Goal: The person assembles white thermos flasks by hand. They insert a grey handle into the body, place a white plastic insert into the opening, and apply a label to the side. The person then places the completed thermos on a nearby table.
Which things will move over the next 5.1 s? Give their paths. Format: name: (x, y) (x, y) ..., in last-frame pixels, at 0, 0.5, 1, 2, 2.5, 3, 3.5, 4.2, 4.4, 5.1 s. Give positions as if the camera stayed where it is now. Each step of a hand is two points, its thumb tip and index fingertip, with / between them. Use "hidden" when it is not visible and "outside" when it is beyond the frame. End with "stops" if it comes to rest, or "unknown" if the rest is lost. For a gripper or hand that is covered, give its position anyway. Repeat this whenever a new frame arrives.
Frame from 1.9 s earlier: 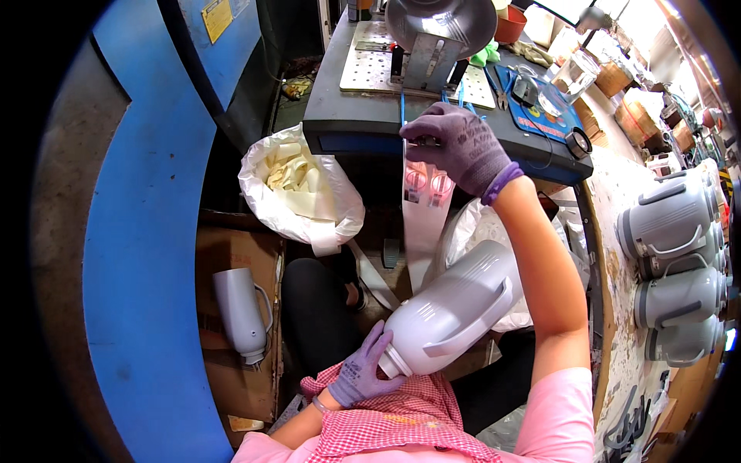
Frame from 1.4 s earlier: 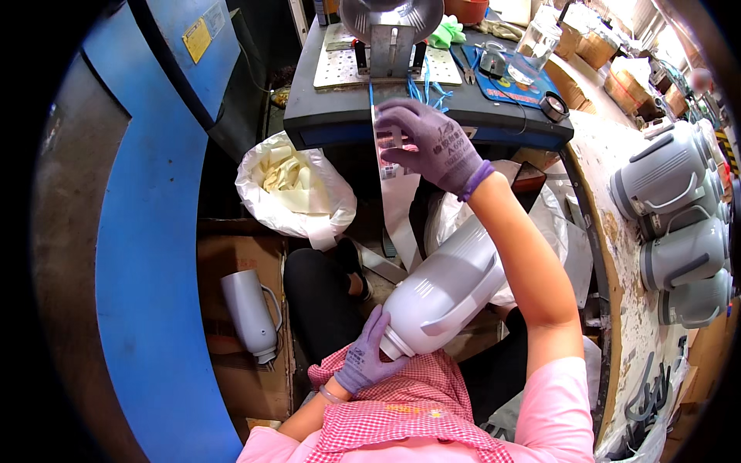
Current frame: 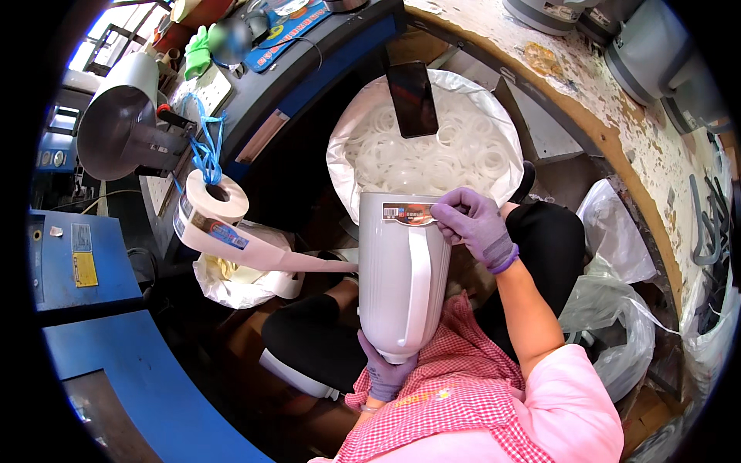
white thermos flask body: (403, 275) (399, 276) (403, 274) outside (136, 62) (123, 114) stops
white thermos flask body: (118, 119) (118, 119) (118, 119) (121, 111) (108, 311) (193, 323) (374, 420) (485, 400) (466, 399) (353, 441)
grey U-shaped handle: hidden hidden hidden hidden hidden hidden hidden (636, 242) (470, 355) (284, 420)
left hand: (418, 349)/(358, 329) (417, 349)/(357, 328) (417, 348)/(357, 326) (126, 147)/(127, 152) (164, 319)/(175, 309) (297, 374)/(268, 338) (289, 392)/(273, 295) (451, 382)/(431, 363) (445, 373)/(414, 352) (323, 406)/(252, 375)
right hand: (438, 205)/(437, 209) (434, 206)/(435, 210) (470, 205)/(482, 200) outside (156, 23)/(154, 15) (130, 245)/(119, 173) (448, 351)/(428, 276) (678, 257)/(663, 241) (548, 327)/(516, 327) (415, 423)/(394, 422)

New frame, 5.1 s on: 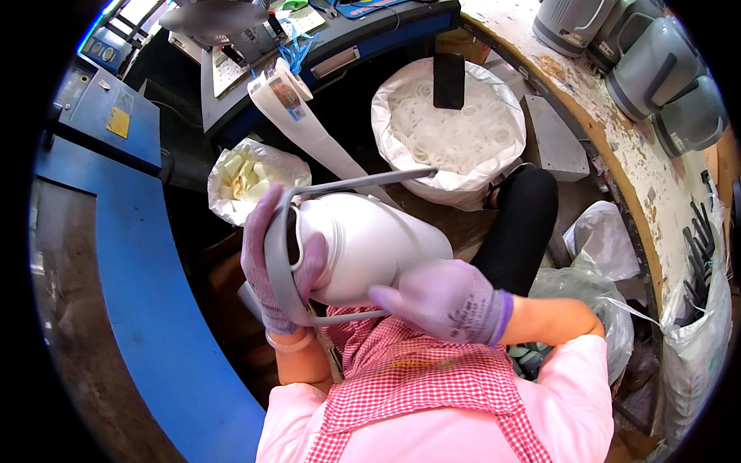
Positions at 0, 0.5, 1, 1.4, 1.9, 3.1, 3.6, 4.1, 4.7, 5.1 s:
white thermos flask body: (361, 249) (415, 278) (445, 282) (444, 300) (457, 310) (410, 224) (467, 236) (492, 272) (453, 174) (445, 168)
grey U-shaped handle: (280, 255) (466, 109) (406, 161) (467, 160) (466, 180) (304, 273) (319, 262) (340, 226) (448, 66) (581, 158)
grey and white thermos base: hidden hidden hidden hidden hidden (528, 337) (579, 239) (586, 297) (599, 192) (561, 157)
left hand: (327, 245)/(274, 193) (402, 353)/(353, 310) (444, 364)/(416, 365) (402, 257)/(411, 230) (416, 273)/(436, 249) (296, 216)/(332, 192) (331, 225)/(345, 214) (393, 232)/(409, 215) (281, 167)/(294, 140) (310, 225)/(287, 175)
right hand: (407, 314)/(390, 294) (486, 185)/(486, 216) (448, 238)/(445, 253) (528, 224)/(512, 272) (546, 231)/(515, 261) (537, 349)/(534, 349) (547, 294)/(597, 267) (569, 344)/(598, 335) (585, 281)/(608, 183) (585, 147)/(559, 148)

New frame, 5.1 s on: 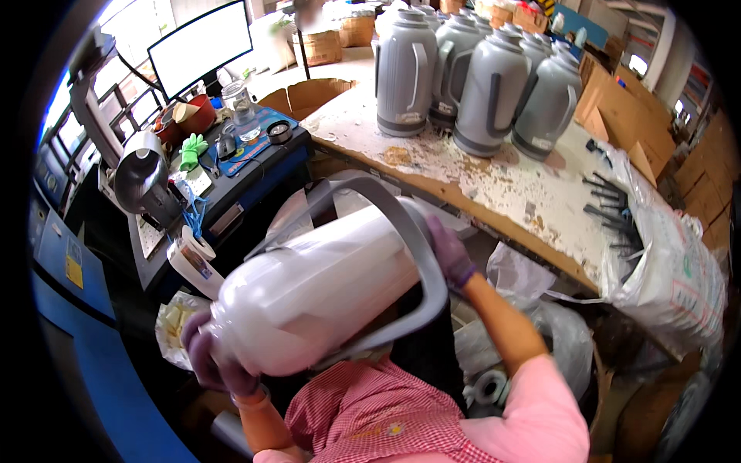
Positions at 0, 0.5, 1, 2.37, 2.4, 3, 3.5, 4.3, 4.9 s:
white thermos flask body: (318, 289) (319, 321) (409, 235) (574, 134) stops
white thermos flask body: (229, 432) hidden hidden (256, 455) (257, 449) (286, 349) (360, 350) (349, 350) (302, 363)
grey U-shaped handle: (411, 237) (419, 266) (347, 222) hidden hidden hidden hidden hidden hidden
grey and white thermos base: (415, 237) (419, 294) (445, 342) hidden hidden (552, 170) stops
left hand: (229, 354)/(206, 324) (211, 353)/(197, 310) (180, 254)/(119, 262) (296, 456)/(292, 461) (293, 458)/(292, 462) (325, 329)/(323, 302) (353, 333)/(358, 306) (331, 357)/(314, 300) (286, 366)/(247, 327)
right hand: (432, 217)/(416, 228) (384, 341)/(365, 283) (511, 263)/(508, 255) (465, 243)/(462, 233) (434, 250)/(431, 242) (359, 354)/(337, 331) (355, 365)/(357, 327) (546, 116)/(490, 96) (357, 223)/(363, 211)

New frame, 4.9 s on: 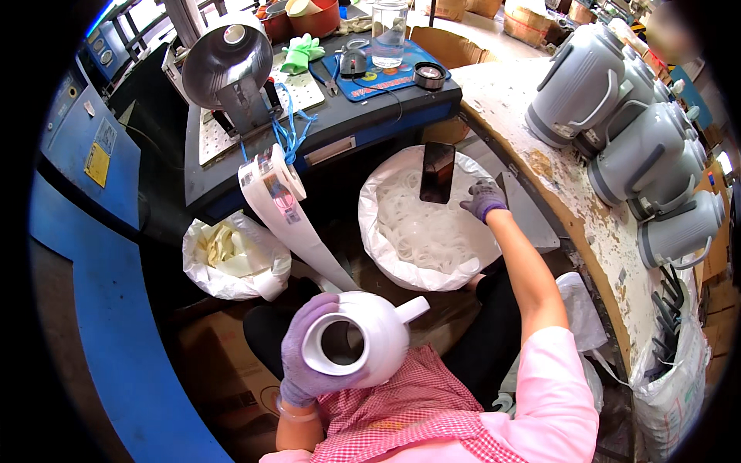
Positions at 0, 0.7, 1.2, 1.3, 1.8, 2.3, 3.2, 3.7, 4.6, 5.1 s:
white thermos flask body: (359, 338) (386, 325) (400, 339) (398, 342) (383, 335) (381, 315) (357, 323) (383, 304) (380, 317) (385, 306)
printed sticker label: hidden hidden hidden hidden hidden hidden (302, 229) (498, 266) (422, 254) (423, 249)
left hand: (371, 367)/(334, 307) (416, 345)/(389, 307) (435, 362)/(410, 325) (438, 364)/(414, 327) (429, 367)/(415, 333) (375, 375)/(341, 373) (335, 385)/(302, 351) (376, 382)/(332, 351) (379, 388)/(337, 362) (374, 381)/(333, 352)
right hand: (463, 203)/(473, 192) (436, 346)/(415, 322) (423, 358)/(414, 349) (428, 359)/(414, 352) (433, 375)/(415, 367) (440, 243)/(424, 211) (303, 235)/(305, 229) (520, 273)/(516, 276) (442, 258)/(444, 263) (433, 224)/(436, 213)

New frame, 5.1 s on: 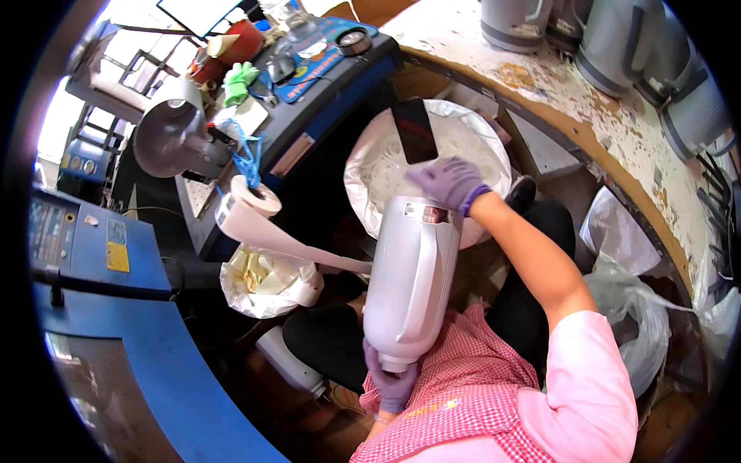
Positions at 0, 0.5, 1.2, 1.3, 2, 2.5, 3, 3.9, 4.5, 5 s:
white thermos flask body: (170, 130) (170, 130) (122, 250) (147, 288) (296, 275) (391, 380) (496, 348) (486, 371) (474, 400) (442, 410)
white thermos flask body: (411, 281) (379, 246) (189, 72) (180, 91) (171, 130) stops
grey U-shaped handle: hidden hidden hidden hidden hidden hidden hidden (719, 231) (579, 163) (393, 274)
tangled grey handles: hidden hidden hidden hidden hidden hidden (704, 186) (693, 201) (700, 215) (700, 215)
left hand: (415, 359)/(366, 342) (209, 304)/(203, 274) (181, 273)/(188, 267) (210, 306)/(216, 299) (347, 387)/(307, 327) (264, 344)/(264, 288) (340, 382)/(304, 319) (363, 391)/(324, 325) (461, 431)/(427, 415) (432, 421)/(411, 413)
right hand: (418, 186)/(421, 173) (454, 164)/(454, 148) (215, 59)/(228, 56) (207, 67)/(205, 59) (333, 257)/(315, 206) (650, 191)/(657, 178) (713, 203)/(712, 248) (717, 237)/(725, 240) (625, 222)/(597, 227) (469, 288)/(450, 308)

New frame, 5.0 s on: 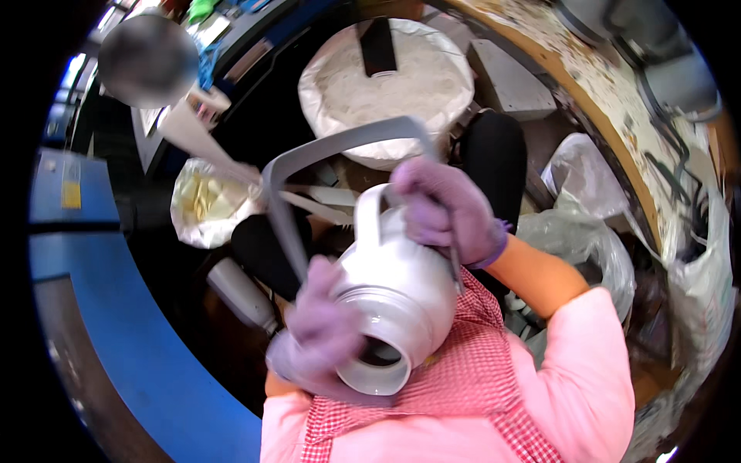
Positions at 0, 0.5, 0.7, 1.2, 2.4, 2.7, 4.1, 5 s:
white thermos flask body: (394, 295) (430, 291) (430, 285) (393, 239) (408, 218) (415, 215) (360, 248) (648, 81)
grey U-shaped handle: (342, 141) (417, 137) (413, 129) (189, 330) (276, 266) (269, 260) (104, 371) (627, 81)
grey and white thermos base: hidden hidden hidden hidden (565, 211) (544, 207) (475, 188) (548, 140)
left hand: (383, 329)/(356, 311) (391, 243)/(411, 226) (382, 223)/(403, 215) (265, 269)/(259, 179) (294, 226)/(295, 204) (290, 225)/(303, 208) (248, 384)/(194, 334) (446, 284)/(469, 208)
right hand: (426, 161)/(404, 186) (525, 156)/(481, 178) (517, 141)/(472, 164) (469, 286)/(471, 254) (549, 270)/(583, 213) (511, 290)/(573, 217) (455, 162)/(452, 135) (718, 195)/(697, 165)

